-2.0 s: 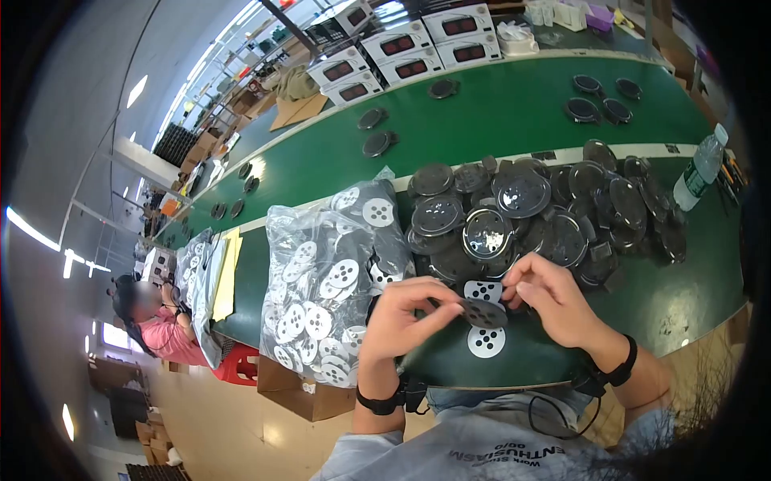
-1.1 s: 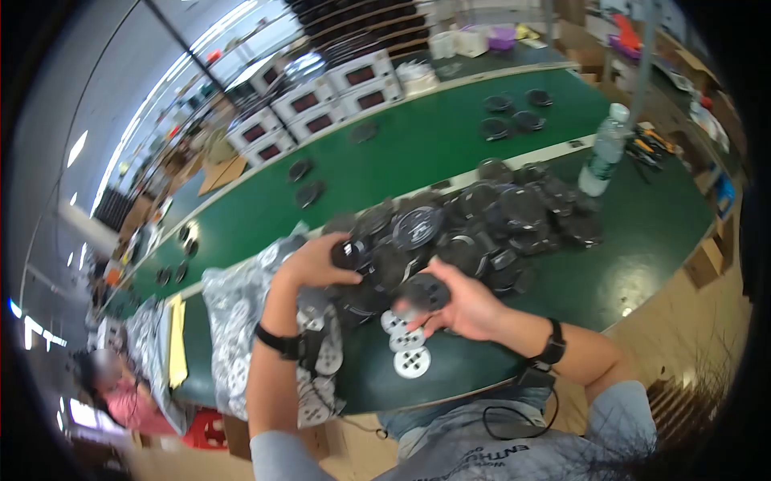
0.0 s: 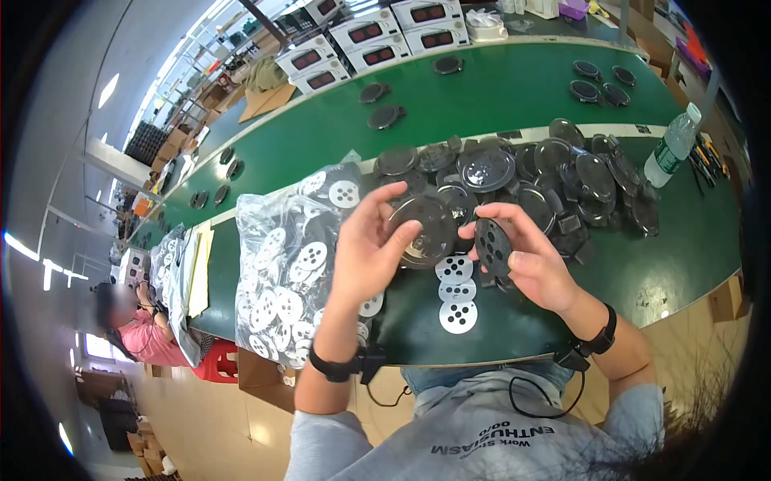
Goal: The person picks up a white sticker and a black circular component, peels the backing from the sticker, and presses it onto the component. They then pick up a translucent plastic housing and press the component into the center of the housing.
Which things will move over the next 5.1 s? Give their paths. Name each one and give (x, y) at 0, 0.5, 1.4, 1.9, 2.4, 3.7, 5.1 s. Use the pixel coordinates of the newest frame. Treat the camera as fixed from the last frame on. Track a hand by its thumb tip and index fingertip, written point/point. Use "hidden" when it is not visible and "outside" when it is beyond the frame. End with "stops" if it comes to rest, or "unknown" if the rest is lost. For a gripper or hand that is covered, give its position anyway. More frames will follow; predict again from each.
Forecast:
black round adhesive pad: (493, 248) (491, 240) (506, 217) (493, 211) (496, 214) (488, 217) (481, 233)
smoky translucent plastic housing: (420, 231) (440, 232) (468, 221) (477, 217) (473, 217) (470, 219) (480, 227)
left hand: (415, 227)/(404, 194) (410, 232)/(415, 218) (436, 214)/(437, 219) (466, 238)/(463, 217) (468, 241)/(460, 241) (472, 249)/(469, 236) (473, 239)/(454, 225)
right hand: (510, 258)/(480, 209) (507, 250)/(491, 213) (515, 232)/(501, 195) (499, 238)/(497, 205) (494, 245)/(498, 210) (498, 237)/(497, 215) (486, 239)/(483, 210)

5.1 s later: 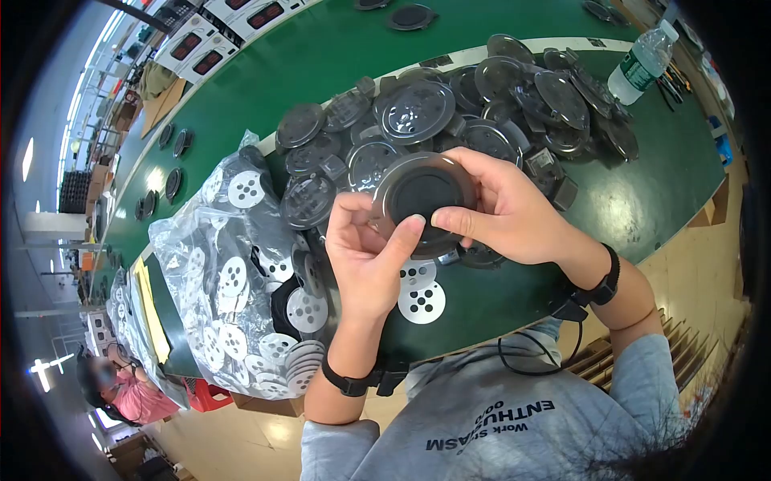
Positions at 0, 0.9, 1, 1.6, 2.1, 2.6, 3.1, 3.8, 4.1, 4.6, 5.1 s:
black round adhesive pad: (425, 207) (432, 210) (438, 208) (429, 196) (417, 193) (419, 193) (448, 192) (438, 198) (435, 204) (445, 209) (439, 202)
smoky translucent plastic housing: (423, 203) (431, 208) (436, 206) (429, 197) (413, 191) (414, 187) (439, 191) (430, 186) stops
left hand: (416, 218)/(383, 204) (397, 224)/(383, 194) (404, 229)/(388, 190) (389, 221)/(376, 187) (387, 223)/(369, 194) (392, 229)/(366, 207) (430, 247)/(406, 229) (412, 230)/(385, 223) (408, 229)/(386, 220) (417, 231)/(391, 222) (411, 230)/(386, 217)
right hand: (435, 216)/(422, 172) (446, 194)/(419, 175) (451, 182)/(421, 175) (454, 205)/(448, 152) (444, 232)/(441, 178) (449, 225)/(453, 160) (455, 203)/(482, 171) (459, 187)/(469, 171) (457, 193)/(463, 184) (466, 187)/(466, 184) (462, 186)/(462, 176)

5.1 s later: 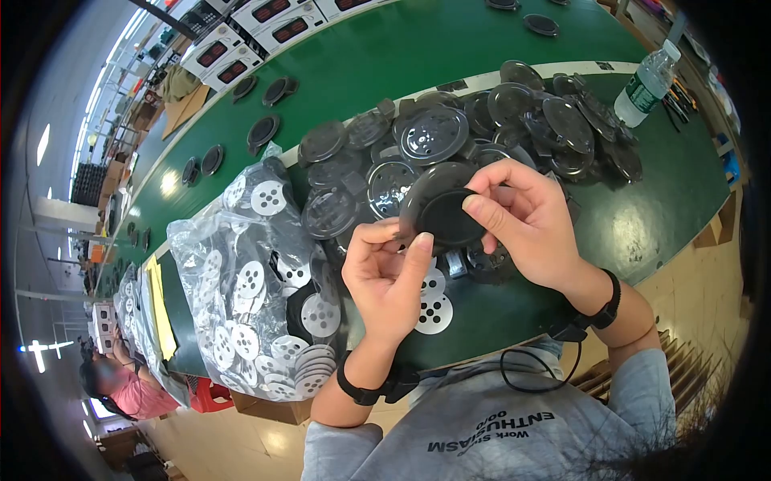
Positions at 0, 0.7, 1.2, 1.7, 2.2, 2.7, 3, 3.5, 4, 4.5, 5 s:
black round adhesive pad: (451, 218) (449, 218) (437, 217) (433, 214) (360, 125) (413, 44) stops
smoky translucent plastic housing: (441, 204) (443, 213) (435, 215) (431, 211) (357, 126) (457, 38) stops
black round adhesive pad: hidden hidden hidden hidden hidden hidden hidden (289, 279) (274, 348) (432, 243) (423, 239)
white round sticker backing: hidden hidden hidden hidden hidden hidden hidden (287, 278) (274, 347) (430, 245) (423, 237)
left hand: (424, 242)/(402, 230) (423, 243)/(403, 232) (416, 230)/(400, 226) (427, 242)/(390, 225) (337, 108)/(327, 113) (330, 150)/(316, 131) (332, 286)/(307, 235) (312, 311)/(300, 298) (296, 331)/(284, 333) (418, 271)/(416, 247) (422, 270)/(421, 257)
right hand: (471, 204)/(471, 195) (468, 207)/(480, 179) (462, 208)/(453, 186) (455, 227)/(445, 174) (442, 270)/(429, 223) (434, 277)/(427, 257) (431, 300)/(425, 290) (427, 298)/(425, 292) (437, 303)/(431, 292) (445, 269)/(442, 253) (442, 262)/(440, 248)

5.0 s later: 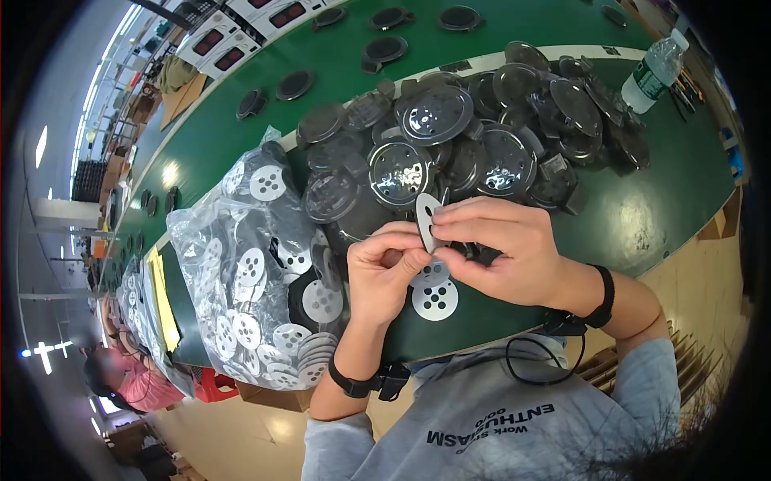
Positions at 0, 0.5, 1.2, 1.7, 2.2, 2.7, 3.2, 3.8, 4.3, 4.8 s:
black round adhesive pad: (428, 222) (427, 221) (426, 222) (426, 226) (421, 227) (431, 228) (326, 226) (447, 256) (448, 301) (451, 286)
white round sticker backing: (428, 220) (426, 220) (425, 221) (423, 225) (420, 226) (429, 225) (451, 233) (430, 301) stops
left hand: (427, 254)/(425, 242) (427, 249)/(426, 239) (430, 250)/(426, 240) (425, 249)/(423, 240) (423, 252)/(418, 241) (439, 255)/(430, 241) (301, 249)/(306, 241) (407, 255)/(408, 244) (375, 264)/(359, 217) (331, 230)/(320, 206)
right hand: (448, 247)/(446, 232) (451, 245)/(445, 232) (450, 247)/(448, 235) (456, 247)/(445, 232) (451, 250)/(446, 238) (458, 252)/(462, 243) (469, 242)/(474, 237) (467, 212)/(451, 238) (455, 296)/(446, 285) (462, 277)/(435, 269)

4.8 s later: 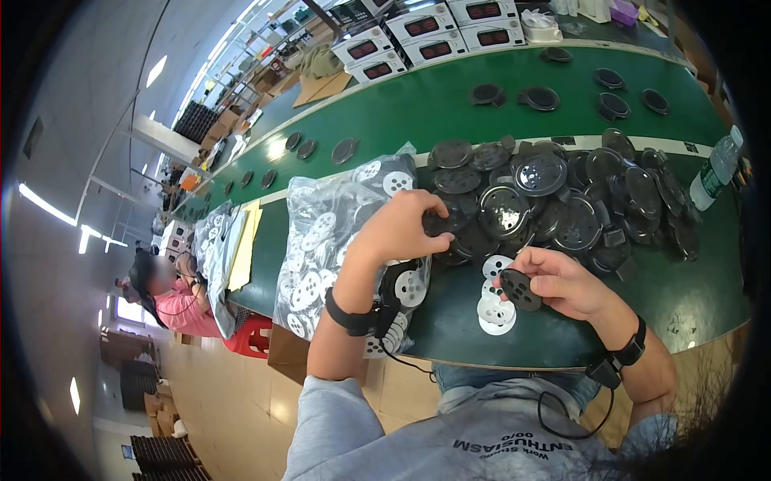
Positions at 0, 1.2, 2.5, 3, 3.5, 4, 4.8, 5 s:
black round adhesive pad: (520, 289) (531, 255) (550, 223) (549, 227) (550, 229) (550, 229) (527, 245) (525, 246)
smoky translucent plastic housing: (446, 216) (488, 217) (531, 229) (534, 233) (535, 234) (536, 236) (520, 240) (519, 240)
left hand: (446, 232)/(443, 213) (465, 209)/(462, 177) (517, 253)/(506, 226) (524, 262)/(511, 207) (525, 263)/(512, 207) (525, 262)/(512, 206) (502, 243)/(508, 214) (504, 245)/(508, 214)
right hand: (530, 282)/(513, 275) (542, 259)/(528, 229) (544, 241)/(541, 220) (546, 237)/(539, 224) (544, 239)/(538, 225) (542, 239)/(539, 224) (529, 265)/(529, 225) (530, 266)/(528, 226)

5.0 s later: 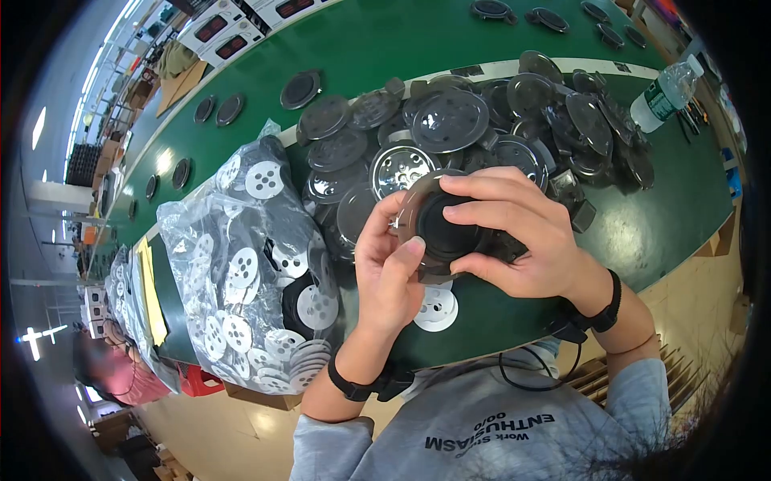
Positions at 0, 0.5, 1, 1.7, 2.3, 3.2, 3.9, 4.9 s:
black round adhesive pad: (448, 222) (448, 229) (442, 215) (428, 16) stops
smoky translucent plastic housing: (438, 219) (444, 224) (439, 212) (428, 17) stops
white-backed round adhesive pad: hidden hidden hidden hidden (288, 270) (239, 269) (447, 216) (449, 222)
left hand: (420, 241)/(414, 191) (443, 239)/(414, 207) (438, 227)/(418, 202) (396, 14)/(379, 18) (299, 278)/(289, 260) (216, 287)/(215, 275) (442, 251)/(440, 239) (452, 253)/(445, 245)
right hand: (465, 262)/(453, 213) (470, 227)/(463, 194) (469, 240)/(455, 177) (479, 233)/(473, 163) (457, 273)/(442, 226) (455, 280)/(447, 272) (471, 249)/(468, 236) (474, 250)/(472, 239)

